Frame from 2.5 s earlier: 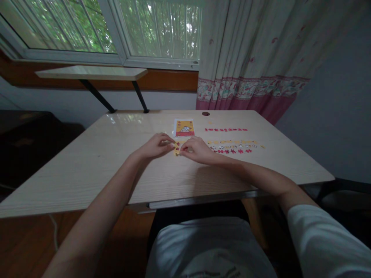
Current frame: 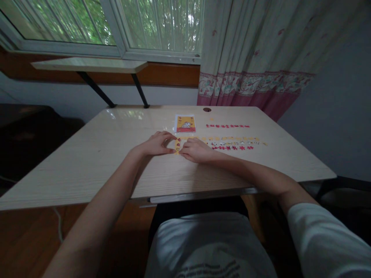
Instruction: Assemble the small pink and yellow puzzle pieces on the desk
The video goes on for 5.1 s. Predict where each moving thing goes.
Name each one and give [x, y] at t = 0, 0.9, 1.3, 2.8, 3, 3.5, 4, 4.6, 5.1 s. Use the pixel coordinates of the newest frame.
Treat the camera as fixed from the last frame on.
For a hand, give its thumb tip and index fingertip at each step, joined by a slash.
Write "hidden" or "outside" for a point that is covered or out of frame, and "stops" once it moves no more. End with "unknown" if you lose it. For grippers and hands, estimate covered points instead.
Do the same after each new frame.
yellow puzzle piece: [211, 118] [211, 118] [211, 118] [211, 118] [211, 118] [211, 118] [211, 117] [210, 116] [199, 137]
left hand: [175, 151]/[176, 140] [175, 150]/[176, 139] [175, 150]/[176, 138] [175, 150]/[176, 139] [175, 150]/[176, 139] [170, 147]/[168, 146] [174, 151]/[171, 152] [173, 152]/[171, 152] [177, 147]/[176, 149]
right hand: [182, 154]/[181, 154] [182, 153]/[182, 154] [181, 151]/[182, 153] [181, 157]/[180, 158] [183, 154]/[181, 154] [213, 119]/[217, 121] [213, 121]/[213, 122] [209, 120]/[210, 121] [198, 139]/[198, 137]

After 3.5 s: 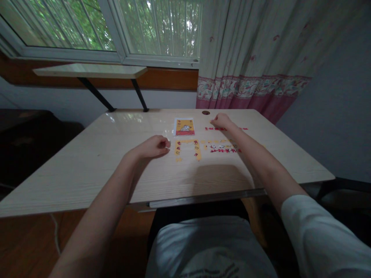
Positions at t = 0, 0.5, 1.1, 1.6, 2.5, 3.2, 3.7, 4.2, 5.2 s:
yellow puzzle piece: [179, 160] [179, 160] [179, 160] [179, 160] [179, 160] [176, 161] [177, 157] [180, 152] [188, 141]
yellow puzzle piece: [210, 121] [209, 121] [209, 120] [198, 140] [189, 149] [193, 145] stops
left hand: [169, 151]/[167, 150] [173, 155]/[170, 155] [173, 155]/[170, 155] [176, 151]/[175, 153] [183, 152]/[182, 153] [177, 161]/[180, 160] [180, 160]/[179, 158] unknown
right hand: [211, 122]/[216, 124] [212, 124]/[212, 125] [208, 123]/[209, 124] [197, 142]/[197, 140] [188, 150]/[190, 151] [194, 148]/[194, 149] [194, 144]/[195, 146] stops

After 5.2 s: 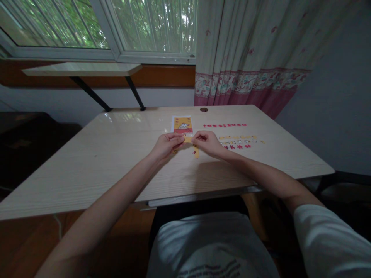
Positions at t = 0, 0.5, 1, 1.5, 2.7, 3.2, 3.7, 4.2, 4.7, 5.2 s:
yellow puzzle piece: [185, 139] [185, 139] [185, 139] [186, 145] [186, 141] [178, 150] [175, 155] stops
yellow puzzle piece: [190, 140] [189, 139] [188, 141] [189, 148] [188, 145] [178, 154] [174, 159] stops
left hand: [187, 140]/[184, 137] [188, 141]/[184, 135] [188, 143]/[185, 134] [187, 150]/[187, 138] [186, 145]/[183, 135] [174, 147]/[176, 138] [171, 152]/[173, 143] [172, 157]/[175, 142] [173, 153]/[174, 141] [173, 154]/[175, 142]
right hand: [192, 141]/[193, 143] [191, 141]/[192, 143] [189, 142]/[190, 144] [192, 146]/[190, 147] [190, 141]/[190, 142] [181, 150]/[181, 153] [178, 154]/[179, 156] stops

